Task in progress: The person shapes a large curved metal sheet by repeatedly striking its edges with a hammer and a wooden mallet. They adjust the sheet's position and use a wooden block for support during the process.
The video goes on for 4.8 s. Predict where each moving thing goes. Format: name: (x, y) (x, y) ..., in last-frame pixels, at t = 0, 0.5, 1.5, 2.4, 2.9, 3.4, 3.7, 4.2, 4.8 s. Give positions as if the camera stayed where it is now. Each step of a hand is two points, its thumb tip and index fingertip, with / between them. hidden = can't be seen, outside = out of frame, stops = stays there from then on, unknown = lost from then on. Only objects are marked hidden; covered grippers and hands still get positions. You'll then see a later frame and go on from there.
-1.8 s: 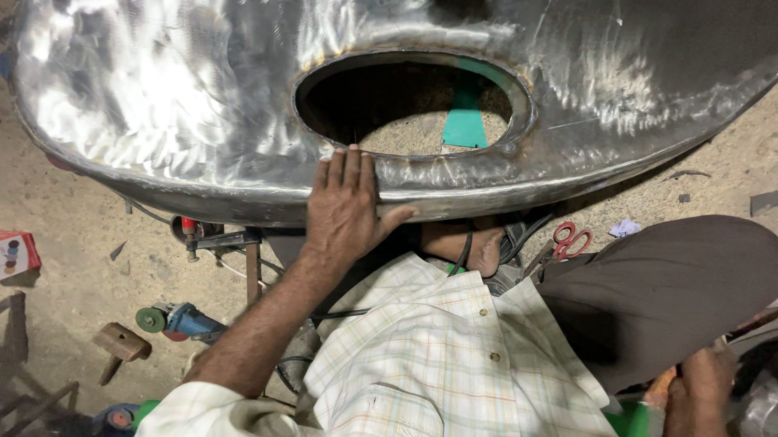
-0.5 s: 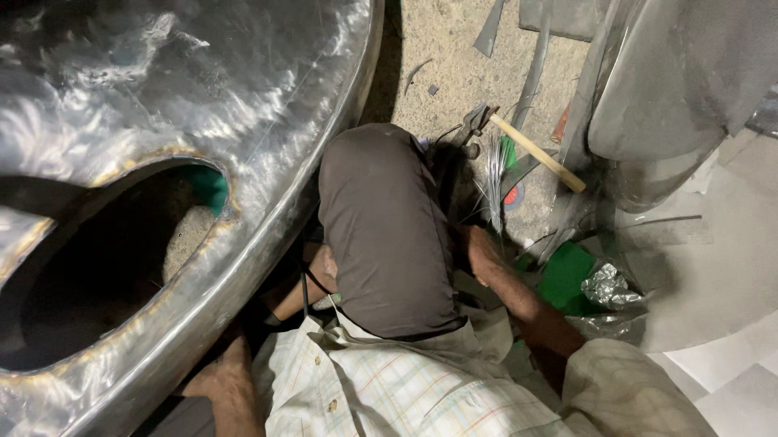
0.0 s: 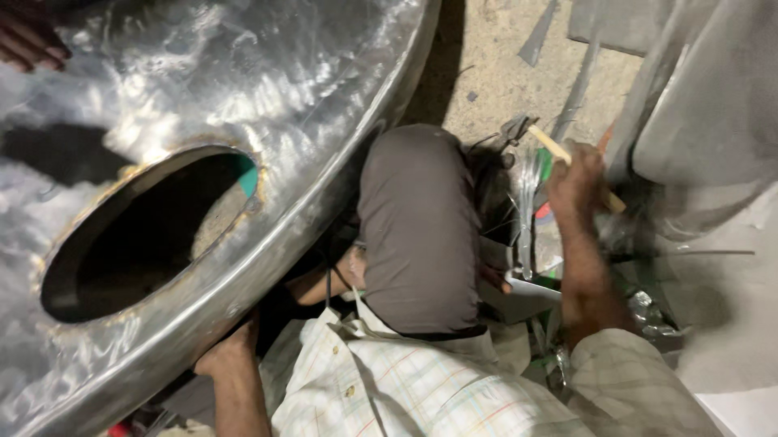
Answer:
small hammer with pale wooden handle: (559, 153) (488, 160) (285, 179) (278, 191) (233, 157) (253, 171) (238, 177) (257, 216) (248, 216)
left hand: (187, 344)/(199, 295) (194, 326)/(210, 281) (231, 309)/(242, 269) (240, 305)/(244, 271) (239, 306)/(249, 270) (232, 302)/(235, 271) (233, 306)/(239, 269) (226, 304)/(232, 267) (230, 302)/(231, 267)

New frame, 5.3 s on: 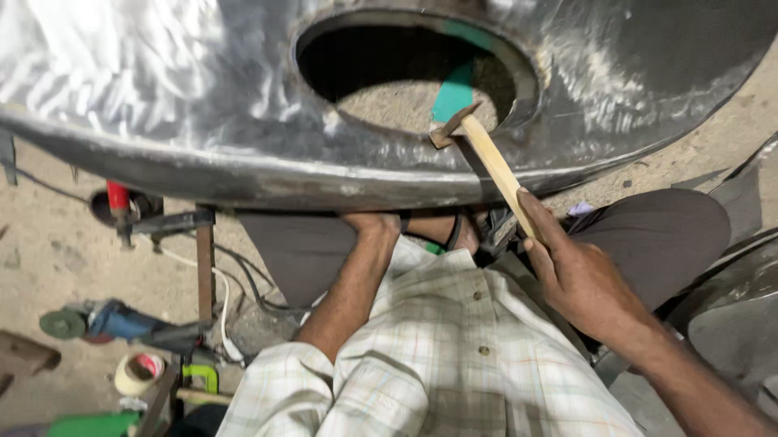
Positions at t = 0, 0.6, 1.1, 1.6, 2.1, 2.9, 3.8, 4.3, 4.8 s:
small hammer with pale wooden handle: (495, 165) (481, 161) (595, 94) (474, 150) (454, 161) (453, 159) (477, 127) (442, 161) (521, 104)
right hand: (555, 239)/(561, 177) (540, 244)/(537, 189) (560, 214)/(571, 154) (528, 232)/(521, 173) (522, 230)/(521, 167) (503, 234)/(492, 180) (517, 214)/(512, 153) (515, 233)/(502, 190) (500, 204)/(505, 169)

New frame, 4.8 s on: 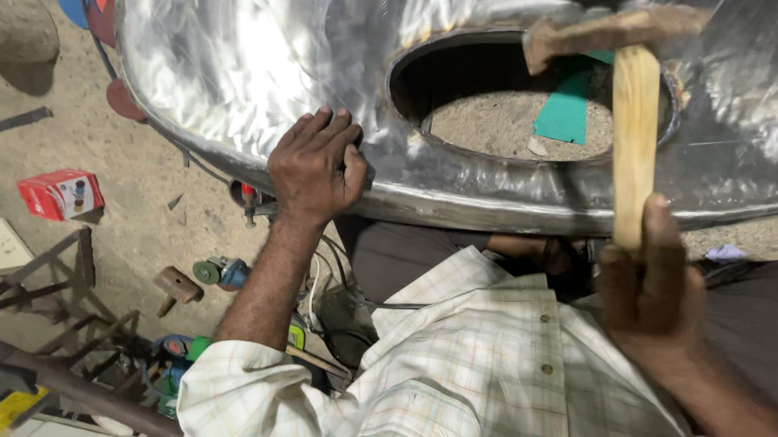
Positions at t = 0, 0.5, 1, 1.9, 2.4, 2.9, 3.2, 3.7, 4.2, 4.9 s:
small hammer with pale wooden handle: (635, 134) (514, 157) (480, 156) outside outside outside (679, 200) (482, 153) (510, 121) (466, 137)
left hand: (350, 145)/(354, 128) (353, 144)/(356, 126) (352, 140)/(356, 123) (628, 235)/(565, 164) (560, 223)/(523, 156) (435, 178)/(388, 107) (458, 204)/(411, 125) (388, 189)/(336, 121) (306, 153)/(267, 112) (236, 175)/(255, 158)
right hand: (590, 243)/(603, 204) (559, 250)/(563, 198) (524, 252)/(524, 205) (768, 314)/outside (751, 315)/outside (729, 298)/outside (666, 279)/(705, 236) (517, 242)/(527, 182) (505, 226)/(511, 173) (502, 225)/(499, 171)

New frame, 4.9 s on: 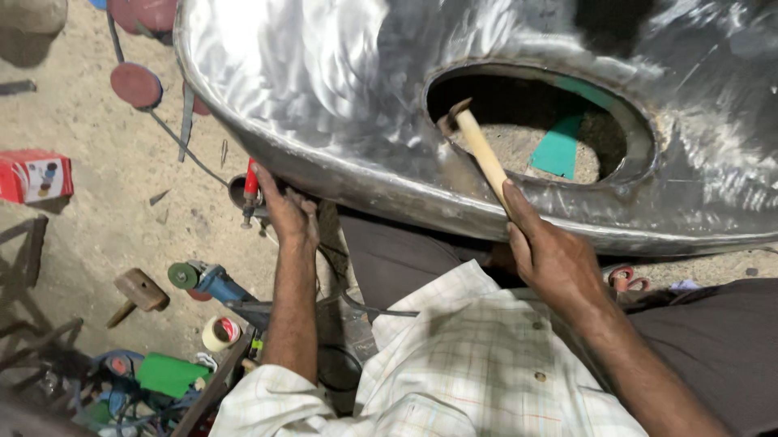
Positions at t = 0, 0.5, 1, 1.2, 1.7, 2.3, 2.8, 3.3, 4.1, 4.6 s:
small hammer with pale wooden handle: (485, 158) (542, 145) (490, 140) (475, 150) (557, 124) (519, 146) (552, 179) (603, 223) outside outside
left hand: (252, 171)/(265, 160) (243, 186)/(255, 167) (236, 215)/(245, 196) (235, 221)/(245, 202) (244, 228)/(236, 213) (434, 236)/(407, 160) (461, 160)/(420, 81) (480, 141)/(445, 66) (657, 199)/(641, 118) (630, 274)/(616, 194)
right hand: (511, 240)/(512, 191) (523, 229)/(528, 186) (512, 228)/(523, 181) (511, 234)/(514, 184) (529, 219)/(542, 172) (533, 224)/(550, 170) (555, 252)/(576, 203) (594, 291)/(626, 247) (710, 363)/outside (703, 359)/outside

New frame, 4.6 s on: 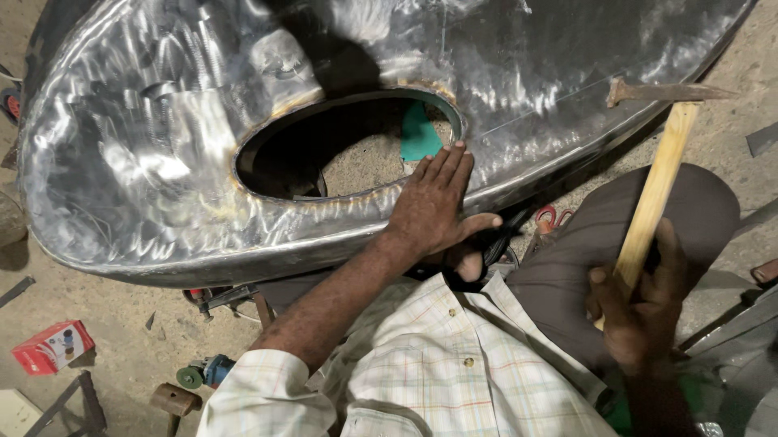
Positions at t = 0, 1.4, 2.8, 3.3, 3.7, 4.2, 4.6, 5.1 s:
small hammer with pale wooden handle: (658, 188) (603, 176) (529, 174) (524, 172) (532, 168) (539, 82) (595, 47) (522, 180)
left hand: (497, 225)/(464, 154) (499, 234)/(461, 175) (448, 230)/(413, 185) stops
right hand: (597, 275)/(660, 223) (572, 268)/(623, 211) (591, 243)/(594, 183) (595, 247)/(589, 183) (606, 248)/(598, 184) (567, 186)/(574, 107) (595, 185)/(604, 101) (591, 248)/(586, 188)

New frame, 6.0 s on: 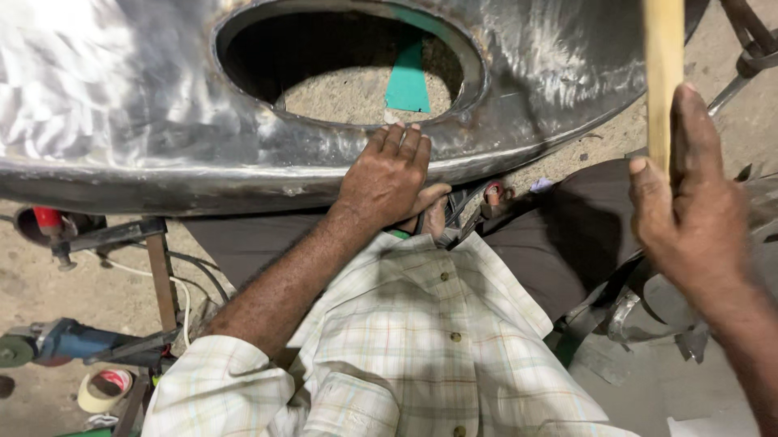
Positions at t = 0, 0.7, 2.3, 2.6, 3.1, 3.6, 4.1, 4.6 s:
small hammer with pale wooden handle: (664, 61) (605, 88) hidden (650, 213) hidden hidden hidden hidden
left hand: (449, 191)/(416, 137) (448, 194)/(418, 140) (474, 176)/(476, 116) (438, 193)/(423, 136) (332, 202)/(340, 203) (328, 177)/(328, 161) (272, 169)/(306, 144) (264, 171)/(292, 138)
right hand: (612, 173)/(638, 98) (573, 205)/(584, 138) unknown

